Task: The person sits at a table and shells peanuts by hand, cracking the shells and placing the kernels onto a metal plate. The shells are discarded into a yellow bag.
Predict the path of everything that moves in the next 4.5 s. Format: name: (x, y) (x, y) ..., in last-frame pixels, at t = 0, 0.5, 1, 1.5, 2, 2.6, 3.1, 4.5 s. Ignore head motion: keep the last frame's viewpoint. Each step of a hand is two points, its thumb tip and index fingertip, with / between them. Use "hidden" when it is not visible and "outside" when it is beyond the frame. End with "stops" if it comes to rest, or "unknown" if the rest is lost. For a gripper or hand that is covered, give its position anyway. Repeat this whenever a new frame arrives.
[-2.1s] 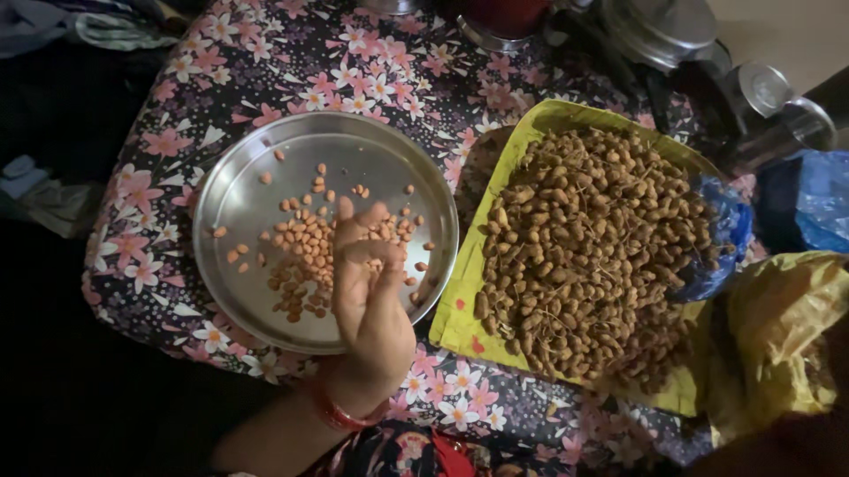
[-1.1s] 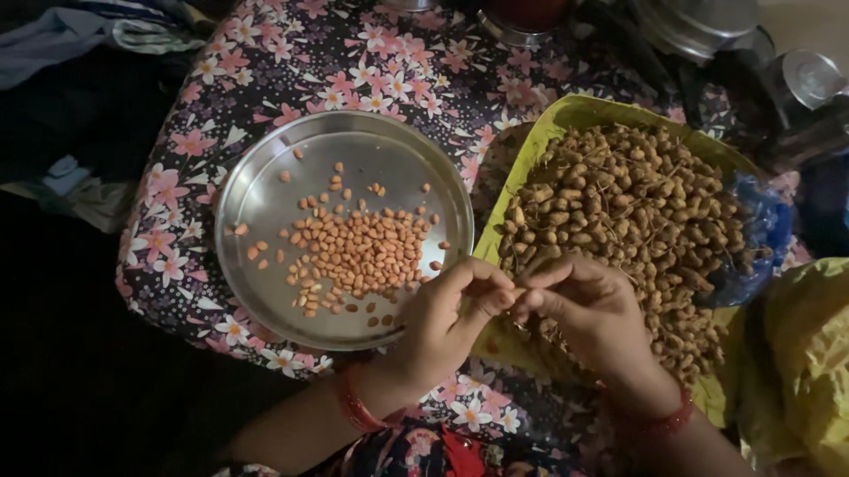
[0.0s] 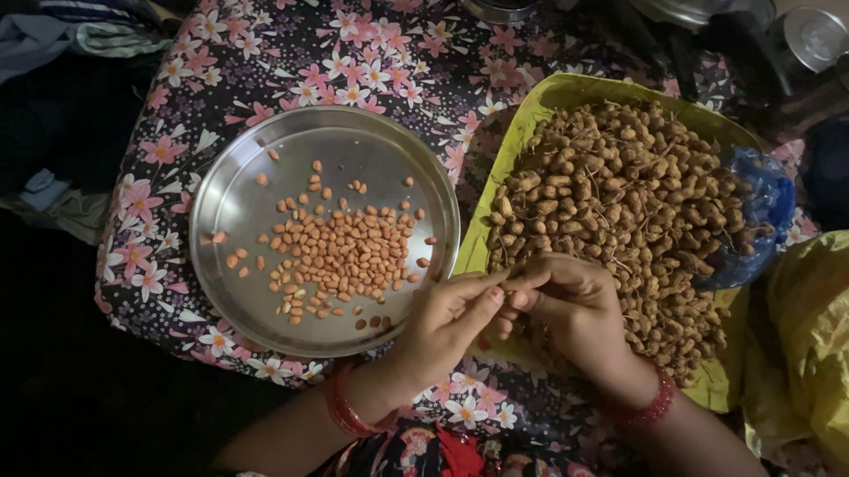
peanut pod: (507, 289) (509, 284) (494, 296) (536, 267) (535, 266) (533, 266) (530, 266) (501, 297)
left hand: (500, 297)/(520, 275) (503, 301)/(513, 260) (500, 305)/(509, 299) (501, 312)/(508, 302) (493, 342)/(506, 331) (500, 338)/(503, 328) (509, 336)/(502, 327) (502, 309)/(500, 280)
right hand: (517, 294)/(513, 297) (522, 281)/(513, 276) (521, 299)/(508, 272) (556, 271)/(540, 254) (550, 272)/(539, 255) (544, 272)/(536, 253) (541, 273)/(532, 254) (511, 292)/(512, 296)

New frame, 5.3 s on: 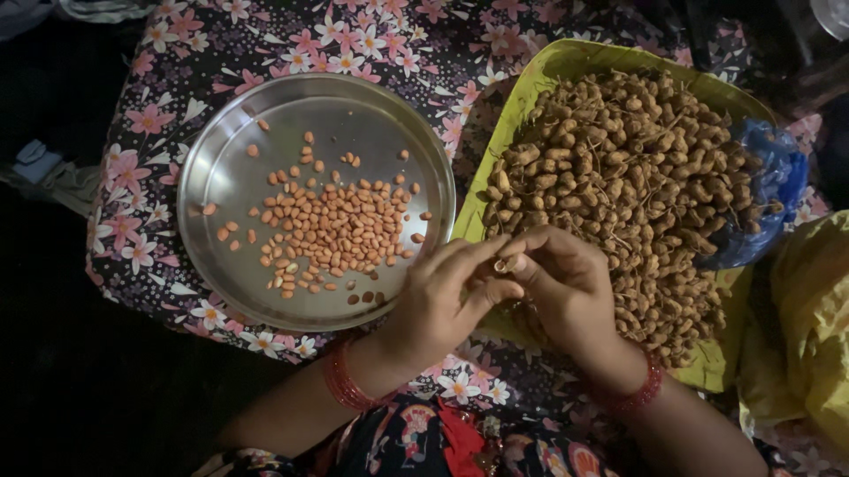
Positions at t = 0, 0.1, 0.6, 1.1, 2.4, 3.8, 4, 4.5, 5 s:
peanut pod: (503, 265) (501, 269) (504, 260) (491, 258) (490, 267) (480, 254) (486, 253) (496, 266) (501, 275)
left hand: (514, 290)/(501, 238) (510, 280)/(495, 256) (497, 271)/(496, 244) (492, 271)/(489, 245) (508, 278)/(489, 236) (464, 249)/(493, 237) (467, 255)/(493, 242) (496, 275)/(497, 295) (505, 286)/(508, 279)
right hand: (517, 258)/(509, 256) (513, 259)/(506, 261) (526, 249)/(515, 249) (540, 239)/(515, 242) (507, 268)/(501, 272) (493, 264)/(489, 242) (505, 257)/(494, 238) (505, 263)/(493, 253) (532, 240)/(512, 251)

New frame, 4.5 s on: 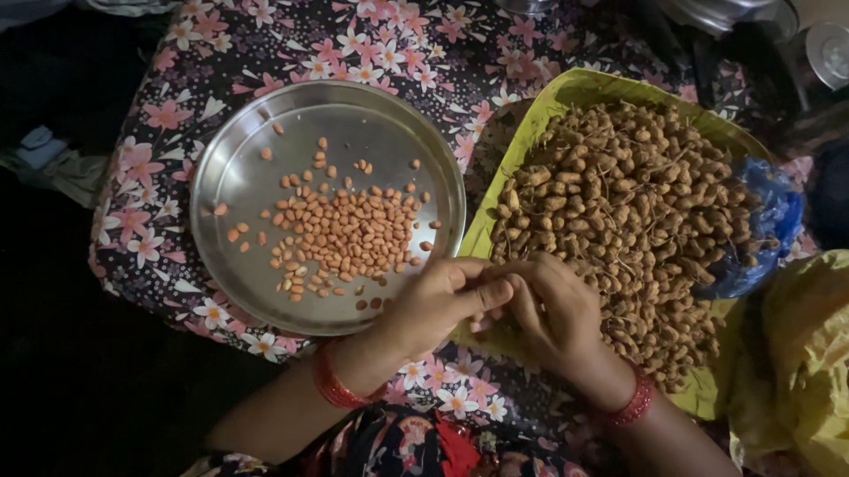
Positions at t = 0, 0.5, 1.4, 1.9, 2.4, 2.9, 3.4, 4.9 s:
left hand: (504, 292)/(502, 312) (513, 303)/(514, 296) (514, 305)/(494, 303) (508, 309)/(494, 294) (491, 297)/(493, 291) (455, 274)/(487, 270) (401, 250)/(387, 216) (513, 288)/(532, 278)
right hand: (513, 280)/(501, 270) (539, 259)/(519, 269) (516, 291)/(501, 279) (512, 283)/(508, 284) (500, 289)/(501, 279) (628, 283)/(636, 259) unknown

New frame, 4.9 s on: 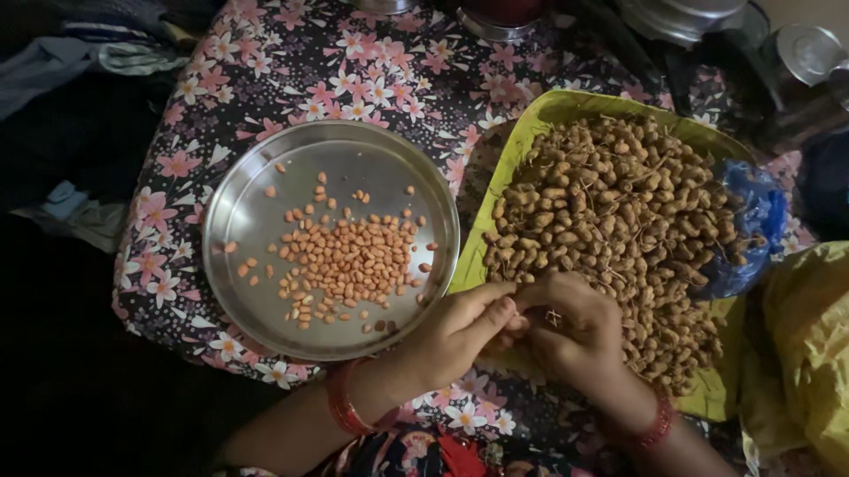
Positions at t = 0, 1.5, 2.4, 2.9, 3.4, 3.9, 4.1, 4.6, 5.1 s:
peanut pod: (516, 305) (493, 301) hidden hidden hidden hidden hidden hidden hidden
peanut pod: hidden hidden hidden (534, 244) (511, 289) (511, 296) (519, 293) (512, 289) (484, 288)
left hand: (510, 301)/(530, 290) (487, 291)/(510, 293) (476, 285)/(453, 224) (493, 304)/(492, 265) (497, 300)/(493, 279) (505, 302)/(505, 266) (515, 301)/(522, 276) (504, 300)/(519, 268) (486, 288)/(507, 278)
right hand: (533, 323)/(519, 303) (492, 345)/(499, 311) (623, 245)/(616, 226) (550, 251)/(545, 235) (533, 298)/(520, 285) (516, 304)/(510, 292) (514, 299)/(511, 291) (530, 286)/(525, 279) (479, 325)/(480, 309)

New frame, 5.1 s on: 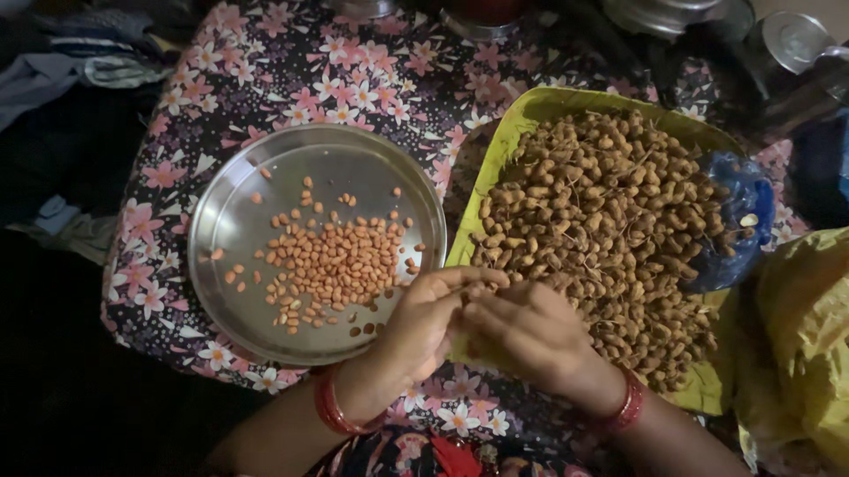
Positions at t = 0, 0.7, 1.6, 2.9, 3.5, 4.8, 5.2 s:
peanut pod: hidden hidden hidden (492, 304) (490, 292) (483, 293) (482, 289)
left hand: (476, 293)/(496, 282) (393, 282)/(414, 254) (460, 294)/(462, 263) (491, 312)/(506, 276) (478, 298)/(501, 259) (482, 304)/(477, 290) (475, 295)/(478, 280)
right hand: (469, 330)/(469, 314) (751, 247)/(762, 228) (504, 260)/(502, 244) (500, 302)/(486, 294) (508, 287)/(497, 282) (496, 301)/(488, 297) (497, 291)/(494, 286)

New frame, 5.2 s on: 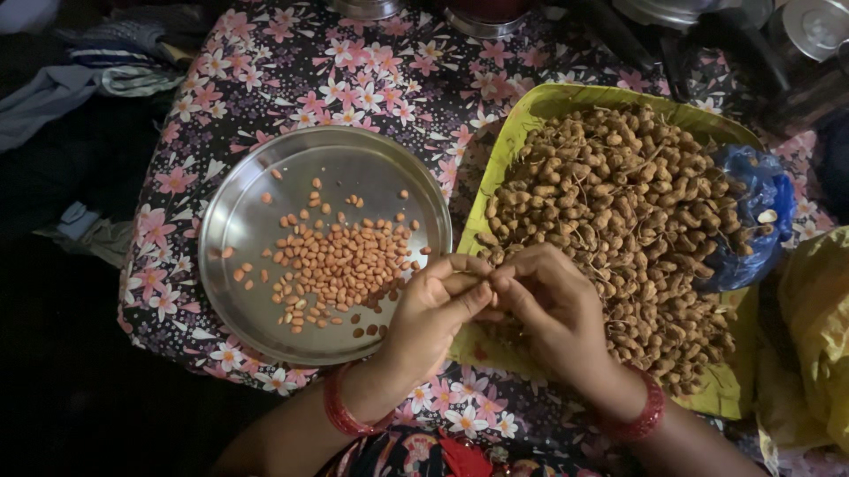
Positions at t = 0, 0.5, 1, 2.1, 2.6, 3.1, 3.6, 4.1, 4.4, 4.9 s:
peanut pod: hidden hidden hidden hidden hidden (497, 292) (504, 316) (500, 309) (511, 302) (499, 285)
left hand: (483, 289)/(487, 274) (469, 293)/(499, 264) (438, 270)/(467, 226) (468, 288)/(470, 254) (472, 294)/(481, 260) (498, 305)/(485, 279) (506, 324)/(482, 302) (514, 335)/(483, 303) (519, 317)/(487, 302) (496, 292)/(483, 294)
right hand: (507, 284)/(503, 279) (482, 306)/(482, 269) (732, 264)/(706, 264) (588, 233)/(571, 211) (594, 214)/(578, 193) (523, 286)/(512, 280) (509, 318)/(498, 306) (503, 307)/(489, 299) (501, 298)/(490, 300) (510, 285)/(498, 280)

